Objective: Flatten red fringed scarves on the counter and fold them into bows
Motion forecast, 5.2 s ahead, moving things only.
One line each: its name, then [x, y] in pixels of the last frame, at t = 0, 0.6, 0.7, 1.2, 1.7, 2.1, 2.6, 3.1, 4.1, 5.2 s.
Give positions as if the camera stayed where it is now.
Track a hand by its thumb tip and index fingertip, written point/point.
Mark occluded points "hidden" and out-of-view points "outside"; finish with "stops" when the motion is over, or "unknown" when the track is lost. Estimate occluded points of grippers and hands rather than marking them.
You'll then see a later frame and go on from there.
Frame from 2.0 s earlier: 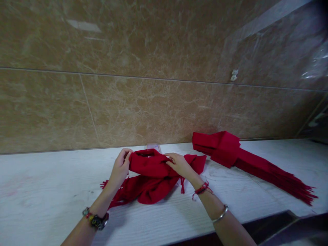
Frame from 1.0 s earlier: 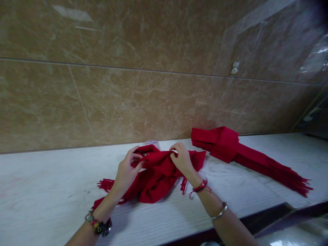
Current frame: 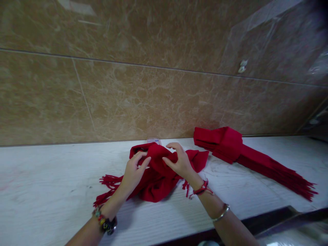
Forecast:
red fringed scarf: [155, 175] [156, 177] [156, 178] [157, 178] [160, 175] [160, 176] [149, 187] [147, 191] [140, 164] [139, 166]
left hand: [150, 158]/[151, 158] [153, 161]/[154, 162] [154, 163]/[156, 164] [154, 164]/[156, 164] [155, 164]/[153, 166] [147, 157]/[143, 164] [140, 156]/[141, 158] [148, 164]/[149, 160] unknown
right hand: [164, 158]/[164, 149] [169, 165]/[156, 154] [166, 166]/[154, 158] [161, 166]/[156, 160] [175, 148]/[178, 151] [183, 142]/[184, 143] [180, 144]/[180, 142] [168, 152]/[164, 154] [177, 144]/[174, 146] [179, 146]/[178, 149]

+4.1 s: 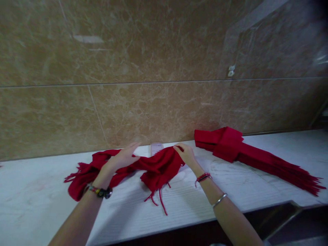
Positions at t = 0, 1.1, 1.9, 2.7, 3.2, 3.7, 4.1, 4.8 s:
red fringed scarf: [143, 165] [143, 167] [128, 168] [125, 172] [147, 166] [147, 158] [149, 164] [135, 164]
right hand: [175, 146]/[173, 148] [177, 148]/[177, 150] [169, 154]/[167, 155] [169, 154]/[167, 155] [187, 143]/[185, 143] [184, 142]/[183, 144] [176, 147]/[175, 148] [164, 162]/[160, 151]

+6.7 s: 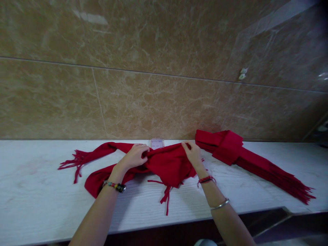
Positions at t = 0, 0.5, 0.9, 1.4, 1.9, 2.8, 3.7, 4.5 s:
red fringed scarf: [156, 163] [158, 165] [157, 163] [165, 167] [166, 166] [157, 172] [154, 167] [160, 167]
left hand: [146, 156]/[148, 156] [154, 154]/[155, 154] [126, 143]/[129, 143] [162, 164]/[164, 163] [157, 154]/[159, 156] [160, 155]/[162, 153] [140, 137]/[139, 139] [146, 148]/[142, 150]
right hand: [181, 144]/[180, 145] [172, 149]/[169, 151] [194, 138]/[191, 142] [183, 143]/[179, 145] [194, 139]/[190, 140] [181, 145]/[177, 146] [175, 149]/[172, 150] [196, 138]/[195, 139]

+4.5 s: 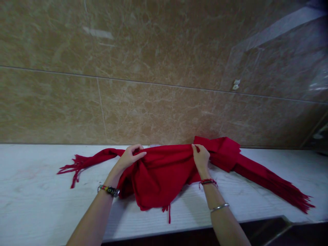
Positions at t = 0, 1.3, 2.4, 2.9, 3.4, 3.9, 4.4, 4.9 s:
red fringed scarf: [159, 172] [167, 164] [163, 157] [163, 161] [163, 165] [159, 163] stops
left hand: [146, 153]/[142, 154] [139, 128]/[142, 129] [133, 139]/[133, 139] [149, 132]/[144, 134] [146, 141]/[149, 141] [139, 141]/[138, 144] [148, 141]/[148, 136] [149, 142]/[151, 140]
right hand: [194, 144]/[193, 145] [180, 124]/[178, 126] [186, 117]/[184, 121] [178, 126]/[177, 124] [165, 128]/[162, 132] [163, 136]/[161, 133] [155, 137]/[154, 137] [157, 137]/[154, 137]

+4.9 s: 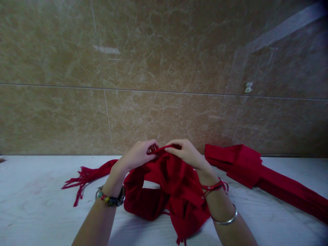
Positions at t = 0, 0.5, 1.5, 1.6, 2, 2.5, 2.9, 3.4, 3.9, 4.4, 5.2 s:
red fringed scarf: [169, 183] [169, 163] [172, 181] [172, 182] [173, 179] [173, 189] [171, 189] [177, 175] [174, 182] [179, 180] [178, 170]
left hand: [157, 155]/[159, 153] [125, 128]/[125, 124] [167, 161]/[168, 149] [168, 163]/[169, 155] [162, 152]/[159, 148] [158, 151]/[159, 149] [160, 148]/[158, 147] [153, 146]/[152, 147] [160, 151]/[161, 151] [160, 161]/[159, 162] [142, 135]/[141, 140]
right hand: [165, 150]/[162, 151] [194, 129]/[190, 129] [183, 142]/[180, 140] [183, 143]/[179, 140] [187, 140]/[184, 135] [166, 158]/[161, 148] [165, 151]/[159, 149] [185, 141]/[180, 136] [173, 141]/[169, 143] [191, 129]/[187, 131] [185, 133]/[182, 136]

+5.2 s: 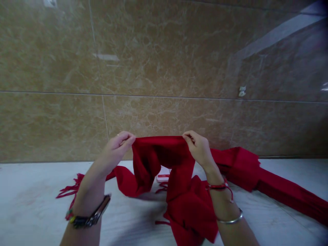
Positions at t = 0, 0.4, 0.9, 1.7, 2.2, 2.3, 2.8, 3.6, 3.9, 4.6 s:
red fringed scarf: [177, 174] [162, 186] [169, 184] [169, 185] [168, 200] [168, 203] [166, 202] [165, 205] [165, 207] [166, 209]
left hand: [140, 139]/[139, 144] [154, 146]/[154, 153] [155, 162]/[155, 165] [153, 153]/[152, 156] [160, 161]/[160, 164] [159, 171]/[158, 172] [152, 180]/[150, 185] [151, 180]/[154, 181] [154, 184]/[156, 184] [154, 181]/[155, 181]
right hand: [184, 136]/[181, 139] [163, 156]/[161, 142] [179, 140]/[178, 141] [172, 147]/[172, 148] [165, 170]/[166, 172] [165, 177]/[166, 178] [168, 180]/[165, 178] [164, 181]/[161, 174] [162, 185]/[158, 182] [157, 187]/[157, 174]

